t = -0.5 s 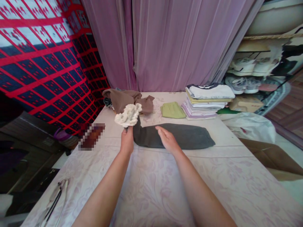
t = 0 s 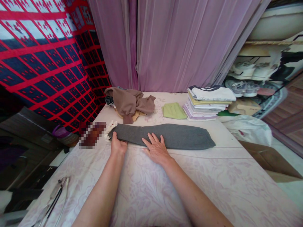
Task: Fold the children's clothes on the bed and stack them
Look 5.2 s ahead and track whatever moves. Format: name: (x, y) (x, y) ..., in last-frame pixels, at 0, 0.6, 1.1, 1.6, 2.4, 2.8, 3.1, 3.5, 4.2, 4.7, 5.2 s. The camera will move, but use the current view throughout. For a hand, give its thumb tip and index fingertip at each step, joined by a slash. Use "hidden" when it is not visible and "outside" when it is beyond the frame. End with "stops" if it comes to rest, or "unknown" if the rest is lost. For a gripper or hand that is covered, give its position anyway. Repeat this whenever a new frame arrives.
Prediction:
gray leggings with white lace cuffs: (160, 136) (163, 137) (166, 135) (169, 135) (176, 135) (177, 135) (177, 136) (178, 135) stops
left hand: (116, 132)/(119, 128) (122, 124)/(127, 120) (134, 122)/(137, 119) (153, 124)/(152, 121) (168, 144)/(168, 133) (157, 133)/(156, 127) (157, 135)/(157, 129) (157, 139)/(155, 128) (159, 138)/(155, 128) (171, 141)/(168, 131) (175, 147)/(175, 136)
right hand: (143, 149)/(143, 139) (142, 139)/(142, 131) (142, 136)/(141, 128) (148, 153)/(144, 148) (170, 133)/(176, 125) (173, 134)/(176, 125) (174, 136)/(175, 127) (163, 128)/(159, 119) (161, 134)/(159, 127) (210, 135)/(218, 132) (206, 135)/(207, 135)

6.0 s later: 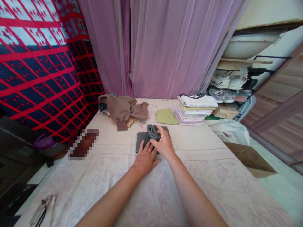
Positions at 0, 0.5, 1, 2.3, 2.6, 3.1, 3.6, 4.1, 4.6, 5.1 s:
gray leggings with white lace cuffs: (151, 137) (151, 139) (170, 141) (166, 140) (167, 141) (168, 141) stops
left hand: (161, 160)/(160, 147) (158, 162)/(157, 148) (156, 159)/(157, 147) (136, 149)/(132, 134) (132, 150)/(140, 137) (139, 142)/(140, 136) (144, 136)/(140, 137) (144, 135)/(139, 138) (149, 145)/(150, 137) (151, 149)/(151, 138)
right hand: (152, 140)/(156, 126) (156, 138)/(160, 127) (179, 139)/(180, 134) (146, 129)/(147, 126) (154, 138)/(156, 130) (155, 141)/(158, 130) (156, 140)/(160, 130) (155, 140)/(161, 130) (155, 135)/(151, 129) (153, 142)/(151, 135)

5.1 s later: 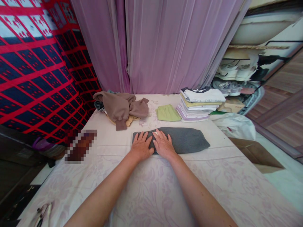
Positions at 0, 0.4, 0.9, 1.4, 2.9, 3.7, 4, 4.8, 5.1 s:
gray leggings with white lace cuffs: (172, 139) (170, 141) (170, 140) (167, 140) (150, 139) (151, 139) (149, 139) (146, 139) (149, 140)
left hand: (153, 149)/(152, 137) (161, 145)/(154, 134) (163, 148)/(157, 133) (165, 150)/(158, 133) (136, 167)/(140, 154) (131, 138)/(135, 132) (144, 138)/(143, 131) (143, 144)/(141, 134) (135, 137)/(132, 129)
right hand: (154, 141)/(152, 133) (190, 136)/(189, 131) (196, 141)/(202, 149) (180, 127)/(190, 117) (134, 145)/(134, 134) (134, 154)/(131, 146) (154, 134)/(150, 131) (147, 139)/(147, 132) (170, 131)/(165, 130)

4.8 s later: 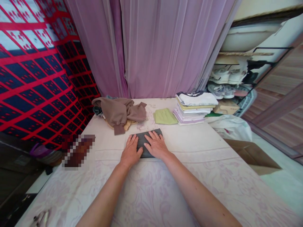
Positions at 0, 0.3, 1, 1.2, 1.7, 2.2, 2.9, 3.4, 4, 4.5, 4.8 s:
gray leggings with white lace cuffs: (144, 143) (147, 144) (151, 143) (152, 137) (157, 112) (162, 111) (159, 107) (161, 116) (164, 115) (167, 112) (167, 110)
left hand: (141, 148)/(139, 138) (133, 141)/(130, 133) (141, 137)/(140, 139) (143, 130)/(142, 130) (148, 109)/(148, 110) (152, 109)/(153, 109) (149, 107)/(150, 107) (158, 105)/(157, 108) (163, 105)/(164, 102) (163, 124)/(167, 114) (162, 118)/(164, 110)
right hand: (145, 143)/(144, 136) (167, 135)/(163, 133) (178, 134)/(175, 134) (179, 133)/(176, 133) (180, 131)/(176, 132) (180, 131)/(176, 132) (180, 131)/(176, 131) (179, 133)/(176, 131) (178, 133)/(175, 132) stops

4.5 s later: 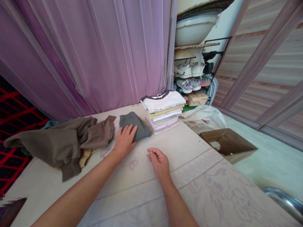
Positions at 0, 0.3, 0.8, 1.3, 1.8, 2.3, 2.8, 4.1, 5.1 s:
gray leggings with white lace cuffs: (135, 126) (133, 123) (134, 122) (132, 114) (135, 124) (136, 124) (138, 125) (135, 124) (135, 124)
brown sweatpants: (66, 140) (66, 140) (66, 140) (66, 140) (66, 140) (66, 140) (66, 140) (66, 140) (77, 181)
left hand: (135, 142)/(136, 127) (130, 134)/(133, 123) (129, 130)/(132, 120) (132, 123)/(131, 113) (136, 135)/(138, 123) (142, 125)/(139, 124) (146, 121)/(141, 115) (114, 145)/(115, 135) (105, 188)/(107, 200)
right hand: (150, 152)/(147, 150) (150, 152)/(147, 150) (150, 152)/(147, 150) (150, 152)/(147, 151) (149, 153)/(146, 151) (149, 153)/(146, 152) (147, 155)/(144, 154) (146, 157)/(143, 155) (137, 166)/(136, 158)

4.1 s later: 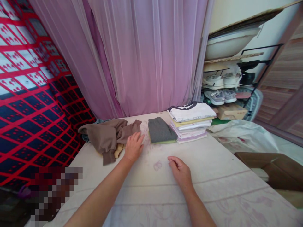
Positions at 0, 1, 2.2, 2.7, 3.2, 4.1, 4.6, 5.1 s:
brown sweatpants: (110, 136) (119, 163) (121, 187) (121, 185) (123, 184) (131, 181) (160, 188) (166, 180)
left hand: (142, 145)/(144, 136) (136, 177)/(136, 188) (112, 208)/(119, 212) (110, 209)/(117, 210) (109, 209)/(117, 211) (117, 205)/(125, 214) (125, 201)/(123, 179) (90, 167)/(99, 154)
right hand: (171, 161)/(167, 159) (162, 167)/(160, 160) (156, 215)/(149, 211) (156, 214)/(148, 200) (162, 211)/(153, 197) (152, 145)/(154, 145) (195, 167)/(192, 169) (195, 168)/(198, 163)

